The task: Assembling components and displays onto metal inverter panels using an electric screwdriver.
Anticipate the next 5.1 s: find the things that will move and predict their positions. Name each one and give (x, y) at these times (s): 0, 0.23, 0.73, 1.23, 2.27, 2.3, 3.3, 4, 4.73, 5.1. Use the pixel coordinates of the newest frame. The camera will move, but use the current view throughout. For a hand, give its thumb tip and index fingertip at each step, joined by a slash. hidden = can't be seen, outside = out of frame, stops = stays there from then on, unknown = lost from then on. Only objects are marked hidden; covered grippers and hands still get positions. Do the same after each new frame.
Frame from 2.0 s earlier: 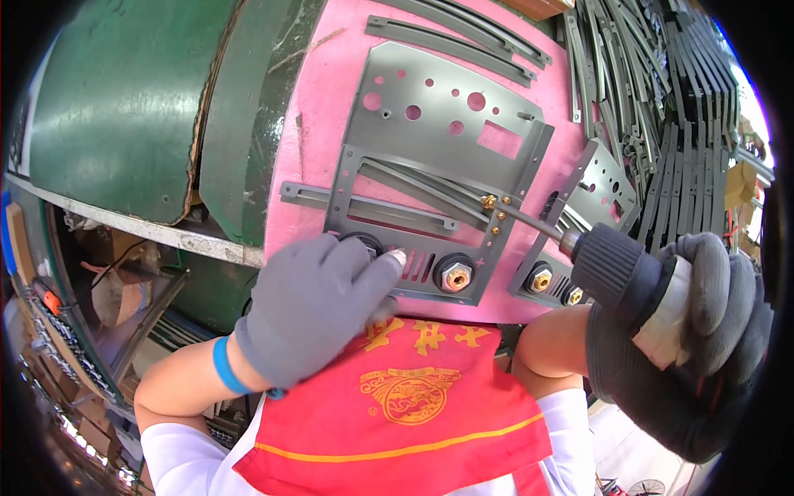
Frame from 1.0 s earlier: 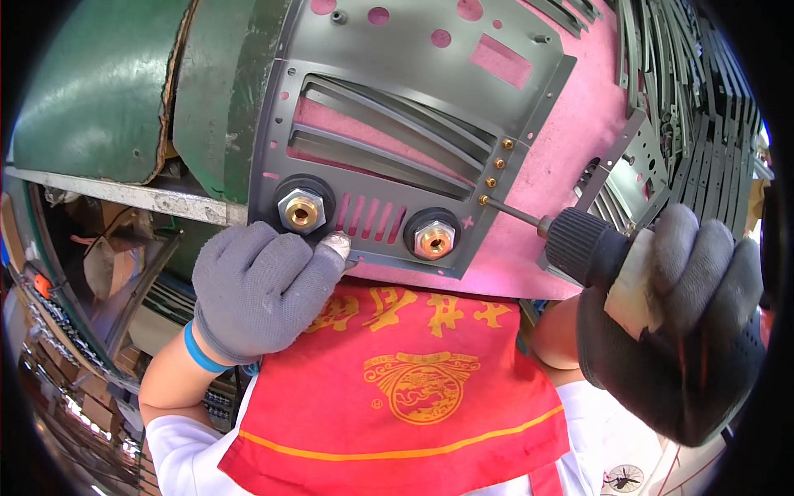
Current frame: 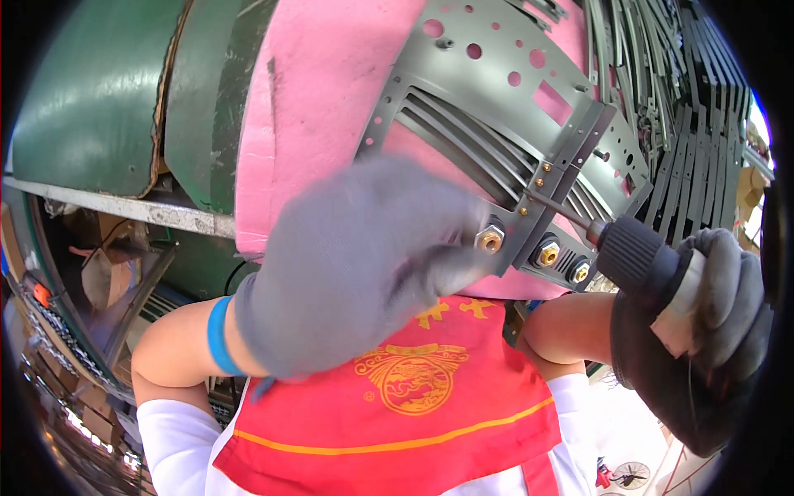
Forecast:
orange and black electric screwdriver: (655, 273) (674, 283) (660, 272) (660, 275) (659, 295) (657, 294) (693, 280) (690, 264) (583, 122) (588, 120)
grey metal inverter panel: (486, 130) (486, 130) (486, 130) (486, 130) (486, 130) (486, 130) (470, 153) (453, 152) (480, 160) (478, 160)
handful of brass screws: hidden hidden (469, 196) (470, 213) hidden hidden hidden hidden hidden hidden
left hand: (453, 250)/(470, 200) (479, 156)/(508, 138) (519, 98)/(528, 124) (517, 104)/(533, 138) (491, 91)/(507, 131) (486, 95)/(506, 136) (344, 187)/(381, 80) (335, 192)/(335, 115) (397, 163)/(406, 95) (401, 163)/(412, 95)
right hand: (705, 421)/(720, 383) (729, 406)/(728, 385) unknown

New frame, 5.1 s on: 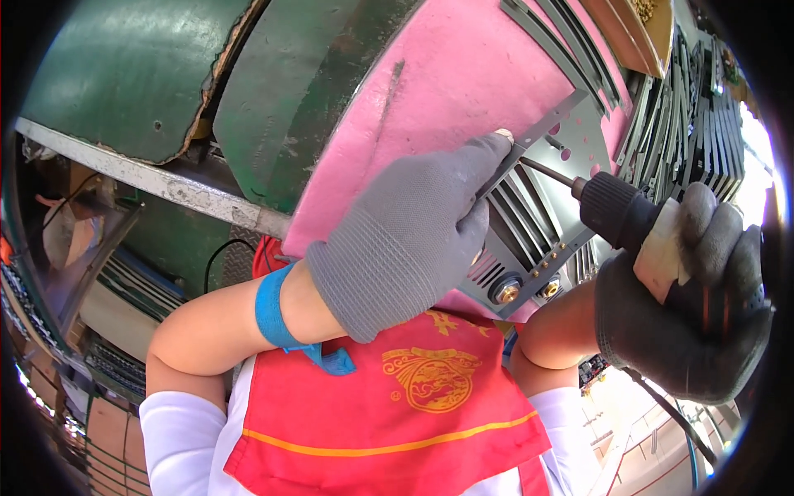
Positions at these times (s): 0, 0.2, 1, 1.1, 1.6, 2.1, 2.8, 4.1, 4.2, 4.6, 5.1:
orange and black electric screwdriver: (639, 226) (632, 216) (666, 296) (663, 291) (658, 284) (652, 294) (650, 286) (621, 245) (644, 276) (659, 297) (649, 302)
left hand: (471, 197)/(494, 138) (467, 197)/(488, 137) (506, 128)/(527, 126) (511, 129)/(527, 128) (540, 115)/(516, 173) (538, 99)/(536, 176) (484, 175)/(482, 144) (444, 184)/(464, 143) (443, 164)/(467, 140) (499, 121)/(504, 140) (505, 127)/(511, 191)
right hand: (736, 331)/(733, 277) (729, 348)/(752, 286) (687, 444)/(694, 413) (690, 444)/(699, 414) (700, 432)/(714, 403) (703, 439)/(713, 401) (701, 395)/(699, 384) (723, 323)/(701, 308) (722, 352)/(704, 335) (718, 387)/(705, 362) (706, 420)/(704, 387)

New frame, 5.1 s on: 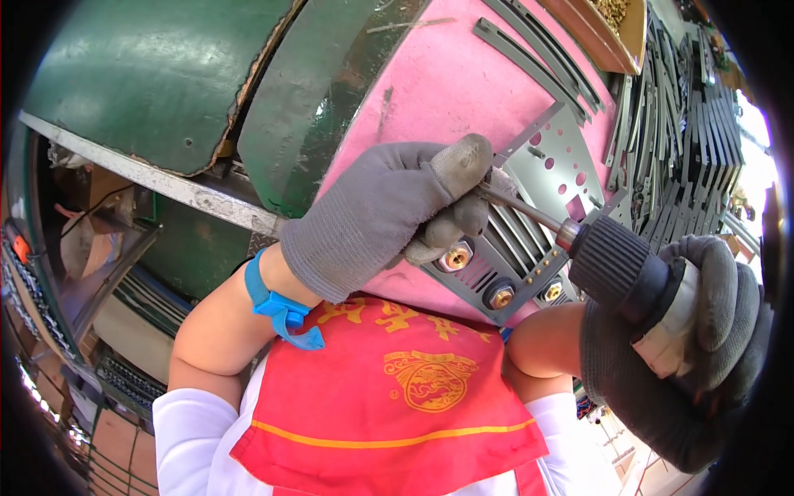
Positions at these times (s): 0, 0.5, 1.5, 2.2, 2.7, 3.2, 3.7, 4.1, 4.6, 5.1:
orange and black electric screwdriver: (633, 279) (642, 292) (610, 271) (561, 252) (638, 287) (632, 294) (612, 271) (587, 254) (610, 296) (706, 405)
grey metal inverter panel: (524, 216) (524, 216) (519, 214) (514, 216) (526, 220) (526, 220) (523, 217) (519, 221) (514, 224) (500, 226)
left hand: (479, 135)/(497, 195) (495, 151)/(506, 200) (447, 227)/(460, 174) (442, 229)/(452, 179) (475, 169)/(492, 190) (493, 139)/(492, 207) (464, 234)/(459, 183) (456, 222)/(461, 177) (447, 232)/(462, 180) (443, 223)/(451, 183)
right hand: (713, 389)/(706, 358) (716, 395)/(713, 361) (689, 401)/(682, 369) (664, 362)/(652, 342) (687, 438)/(703, 390) (707, 431)/(706, 390) (711, 378)/(695, 342) (691, 332)/(671, 295) (628, 465)/(666, 378) unknown

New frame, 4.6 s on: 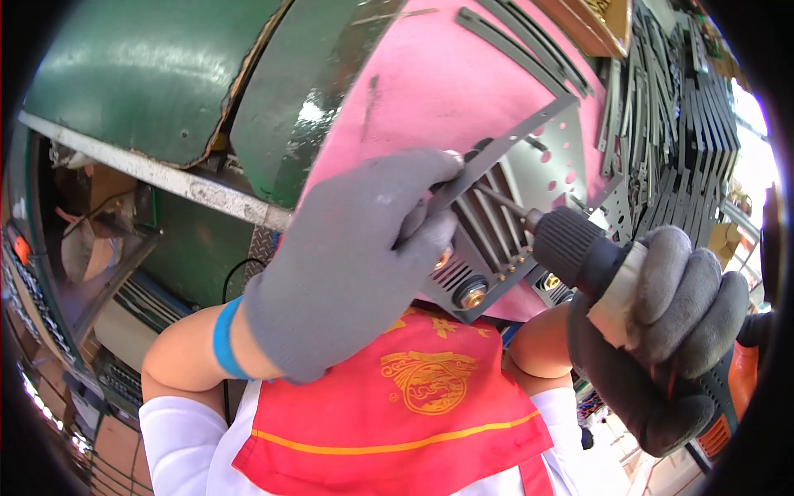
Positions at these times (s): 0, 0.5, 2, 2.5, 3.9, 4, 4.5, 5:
orange and black electric screwdriver: (605, 270) (725, 382) (636, 321) (648, 313) (630, 286) (630, 283) (653, 319) (658, 311)
grey metal inverter panel: (502, 208) (490, 213) (421, 110) stops
left hand: (432, 218)/(445, 163) (430, 210)/(437, 170) (618, 212)/(582, 264) (547, 264)/(548, 215) (541, 254)/(552, 221) (540, 259)/(551, 225) (571, 232)/(569, 219) (586, 224)/(576, 218)

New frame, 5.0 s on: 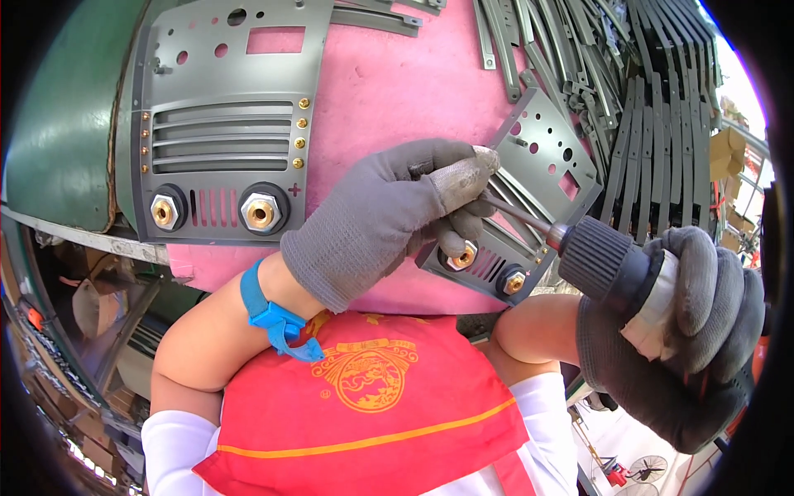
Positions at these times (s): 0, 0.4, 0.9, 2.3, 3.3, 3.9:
orange and black electric screwdriver: (630, 280) (622, 282) (609, 252) (574, 221) (722, 294) (711, 300)
left hand: (473, 172)/(484, 169) (476, 178)/(489, 175) (454, 230)/(462, 165) (454, 215)/(461, 171) outside (444, 45)/(462, 35)
right hand: (697, 441)/(703, 395) (679, 449)/(689, 397) (665, 416)/(670, 358) (649, 350)/(714, 217) (688, 316)/(665, 259) (707, 374)/(726, 286)

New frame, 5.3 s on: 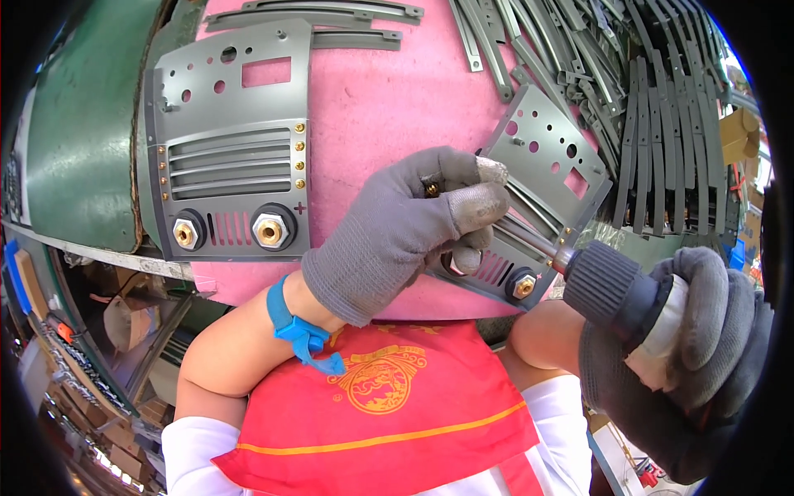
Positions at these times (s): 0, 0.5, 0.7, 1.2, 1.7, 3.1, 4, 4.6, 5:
orange and black electric screwdriver: (630, 300) (624, 236) (615, 216) (576, 199) (555, 191) (625, 206) (636, 191) hidden hidden
grey metal inverter panel: (233, 146) (233, 146) (233, 146) (233, 146) (233, 146) (233, 146) (233, 146) (233, 146) outside
grey metal inverter panel: (527, 198) (527, 197) (525, 194) (515, 196) (510, 203) (527, 200) (520, 203) (310, 165) (247, 132)
left hand: (488, 176)/(498, 186) (464, 224)/(468, 159) (462, 216)/(470, 155) (467, 210)/(469, 165) (425, 192)/(434, 158) (476, 207)/(479, 143) (471, 198)/(470, 147) (206, 214)/(194, 153) (156, 188)/(150, 150)
right hand: (696, 444)/(696, 408) (708, 397)/(701, 350) (711, 364)/(698, 321) (695, 336)/(687, 274) (681, 351)/(679, 255) (739, 303)/(729, 289) (709, 214)/(674, 179) (736, 241)/(750, 212) (321, 206)/(358, 125)

